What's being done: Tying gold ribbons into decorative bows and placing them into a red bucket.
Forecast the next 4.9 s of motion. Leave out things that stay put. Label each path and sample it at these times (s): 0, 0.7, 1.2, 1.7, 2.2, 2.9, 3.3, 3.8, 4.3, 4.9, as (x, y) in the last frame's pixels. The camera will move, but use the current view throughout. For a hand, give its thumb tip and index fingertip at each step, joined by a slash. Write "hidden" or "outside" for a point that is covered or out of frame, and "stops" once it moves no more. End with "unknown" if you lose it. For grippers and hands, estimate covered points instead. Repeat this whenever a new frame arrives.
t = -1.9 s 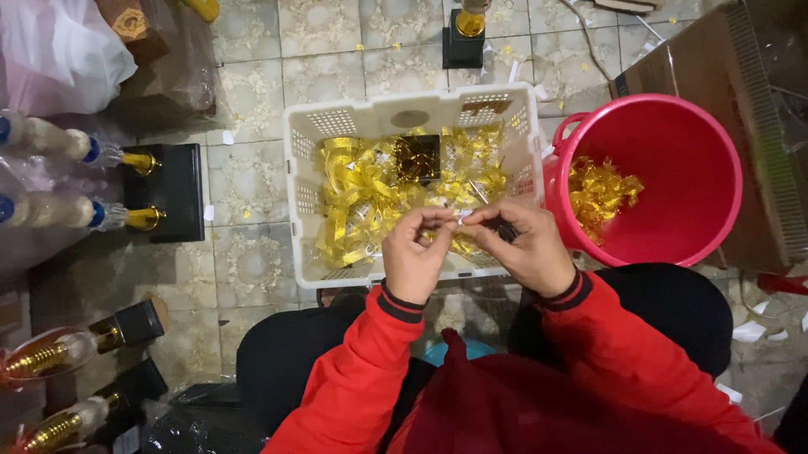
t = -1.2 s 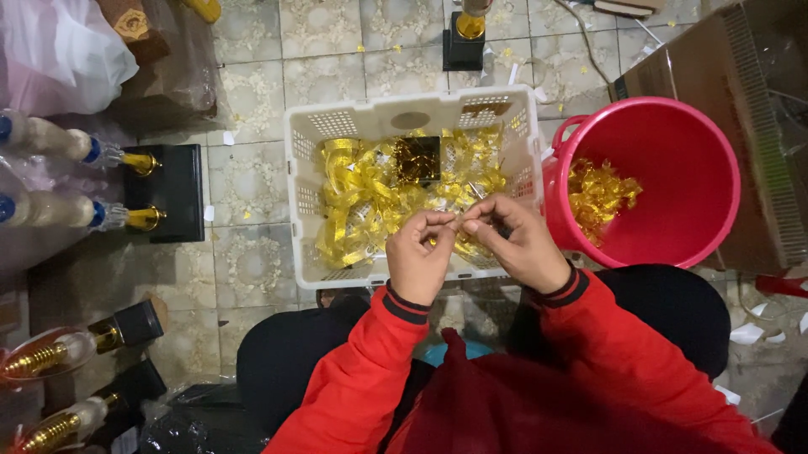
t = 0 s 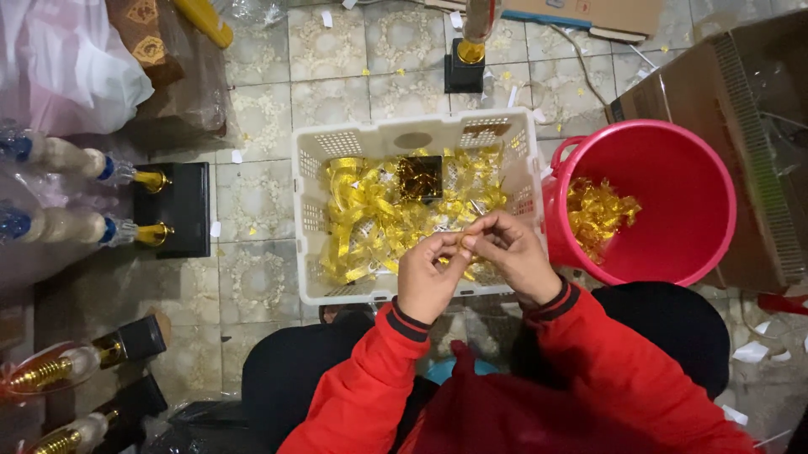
gold ribbon bow: (462, 240) (463, 241) (466, 241) (465, 237) (459, 241) (453, 245) (454, 245) (466, 234) (447, 231) (444, 236)
left hand: (467, 252)/(470, 240) (461, 251)/(462, 249) (457, 245)/(460, 244) (456, 245)/(457, 227) (454, 249)/(453, 222) (450, 246)/(450, 216) (447, 245)/(446, 209) (472, 253)/(475, 257) (463, 240)/(460, 232) (459, 240)/(450, 243)
right hand: (464, 241)/(469, 227) (466, 237)/(468, 227) (471, 236)/(471, 229) (475, 238)/(477, 224) (475, 244)/(468, 237) (470, 247)/(463, 238) (470, 245)/(464, 243) (478, 238)/(487, 215) (470, 246)/(483, 224) (466, 247)/(479, 237)

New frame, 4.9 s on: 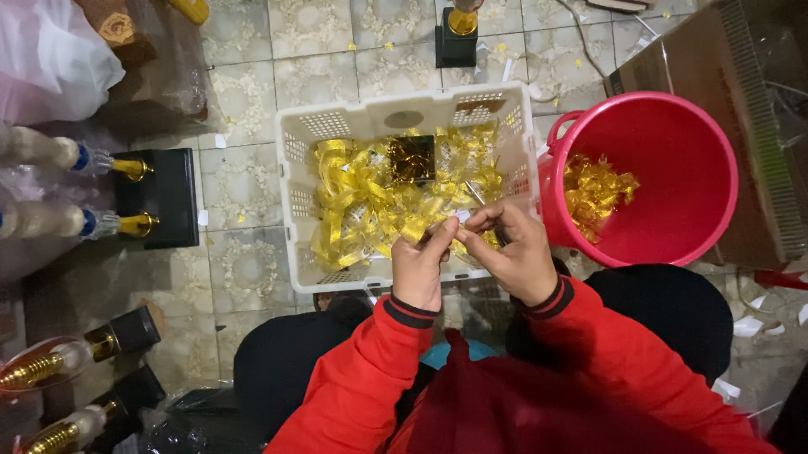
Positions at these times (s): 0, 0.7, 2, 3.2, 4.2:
gold ribbon bow: (439, 223) (444, 227) (390, 212) (367, 200) (376, 195)
black-handled scissors: (484, 204) (484, 204) (478, 224) (442, 246) (442, 245)
left hand: (454, 227)/(446, 231) (460, 223)/(454, 231) (414, 219)/(405, 215) (368, 192)/(375, 190) (402, 192)/(400, 198)
right hand: (461, 235)/(475, 224) (469, 243)/(474, 213) (503, 223)/(504, 215) (441, 294)/(452, 284) (437, 291)/(444, 286)

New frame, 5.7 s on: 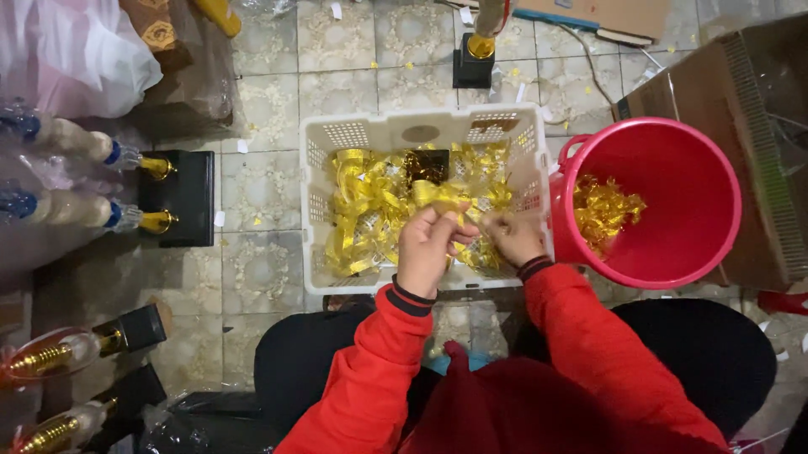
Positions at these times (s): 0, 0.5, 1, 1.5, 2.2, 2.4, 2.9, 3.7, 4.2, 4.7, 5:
gold ribbon bow: (446, 204) (478, 218) (602, 188) (592, 198) hidden hidden hidden hidden hidden hidden hidden
gold ribbon bow: hidden hidden hidden hidden hidden hidden hidden (489, 221) (507, 221) (458, 248) (452, 256)
left hand: (452, 214)/(464, 212) (481, 245)/(491, 247) (456, 240)/(453, 230) (452, 236)/(444, 219) (490, 323)/(485, 306) (496, 330)/(489, 310) (505, 341)/(496, 324) (511, 357)/(503, 340) (485, 305)/(473, 283) (465, 252)/(452, 224) (428, 243)/(431, 245)
right hand: (483, 226)/(491, 224) (501, 220)/(494, 207) (621, 194)/(628, 186) (604, 185)/(616, 169) (495, 247)/(484, 228) (505, 236)/(504, 233) (491, 236)/(488, 238) (500, 229)/(494, 224) (524, 222)/(520, 214) (475, 259)/(468, 249) (469, 261)/(486, 229)

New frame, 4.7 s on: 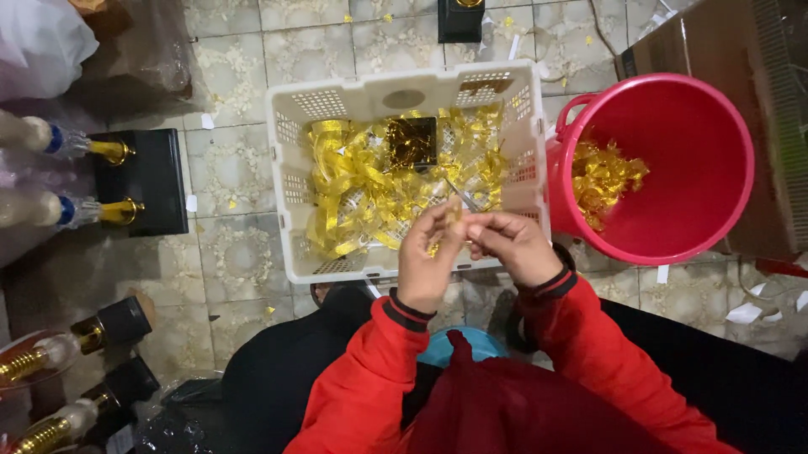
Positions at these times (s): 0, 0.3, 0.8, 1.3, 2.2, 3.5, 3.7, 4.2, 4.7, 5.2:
gold ribbon bow: (456, 219) (449, 229) (453, 227) (638, 121) hidden hidden hidden hidden hidden hidden
gold ribbon bow: hidden hidden hidden hidden hidden (619, 130) (612, 150) (578, 130) hidden hidden
gold ribbon bow: hidden hidden hidden hidden hidden hidden hidden hidden (465, 222) (645, 140)
left hand: (463, 226)/(448, 195) (423, 216)/(426, 217) (423, 216)/(427, 210) (373, 214)/(383, 195) (347, 225)/(367, 211) (396, 237)/(416, 235) (403, 239)/(422, 236) (395, 246)/(416, 243) (396, 251)/(415, 248) (351, 239)/(363, 229)
right hand: (474, 230)/(467, 218) (468, 233)/(486, 197) (466, 236)/(461, 224) (628, 161)/(641, 146) (467, 229)/(471, 228) (620, 146)/(629, 133) (614, 162)/(637, 141) (459, 236)/(463, 234) (473, 212)/(469, 201) (635, 138)/(646, 139)

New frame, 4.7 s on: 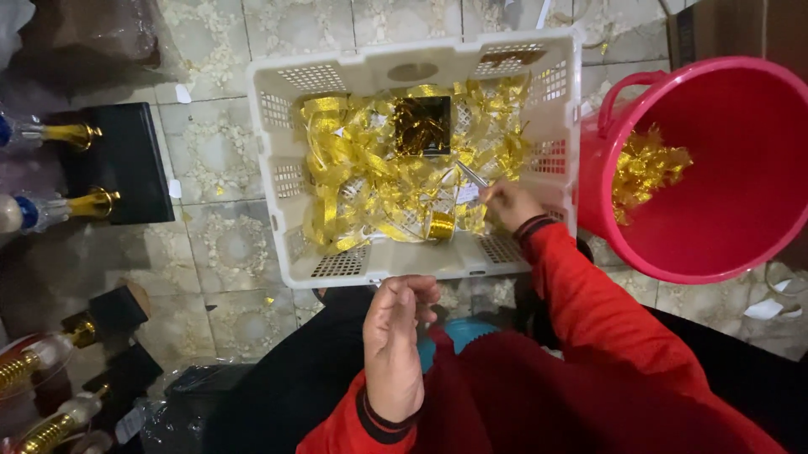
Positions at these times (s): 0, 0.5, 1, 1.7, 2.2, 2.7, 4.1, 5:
gold ribbon bow: (480, 212) (711, 136) hidden hidden hidden hidden hidden hidden
gold ribbon strip: hidden hidden (440, 180) (450, 176) (453, 233) (460, 235) (462, 241) (475, 238)
left hand: (407, 292)/(429, 285) (355, 278)/(369, 262) (439, 287)/(443, 276) (440, 282)/(430, 255) (461, 245)/(431, 201) (432, 239)/(439, 224) (440, 236)/(435, 229) (476, 249)/(467, 242)
right hand: (490, 202)/(486, 188) (699, 133)/(712, 133) (456, 172)/(451, 158) (484, 181)/(462, 174) (489, 237)/(473, 237) (526, 245)/(524, 244) (486, 248)/(487, 232) (488, 238)/(486, 215)

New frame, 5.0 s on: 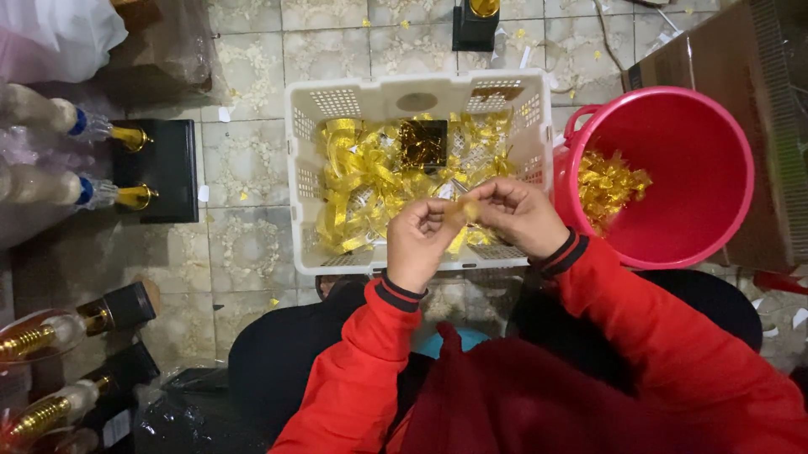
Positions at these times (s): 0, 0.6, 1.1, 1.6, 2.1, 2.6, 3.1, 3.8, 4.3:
gold ribbon strip: (462, 212) (463, 205) (461, 202) (470, 222) (470, 222) (465, 222) (461, 220) (390, 192) (381, 188)
left hand: (463, 217)/(455, 213) (457, 218)/(454, 217) (457, 214)/(456, 219) (463, 229)/(461, 227) (472, 233)/(466, 238) (464, 232)/(463, 234) (474, 231)/(463, 229) (379, 191)/(379, 199) (376, 186)/(379, 197)
right hand: (473, 214)/(471, 197) (471, 207)/(472, 202) (468, 210)/(469, 198) (480, 214)/(478, 205) (484, 217)/(485, 218) (474, 219)/(476, 211) (469, 215)/(470, 197) (481, 147)/(481, 134) (427, 170)/(425, 161)

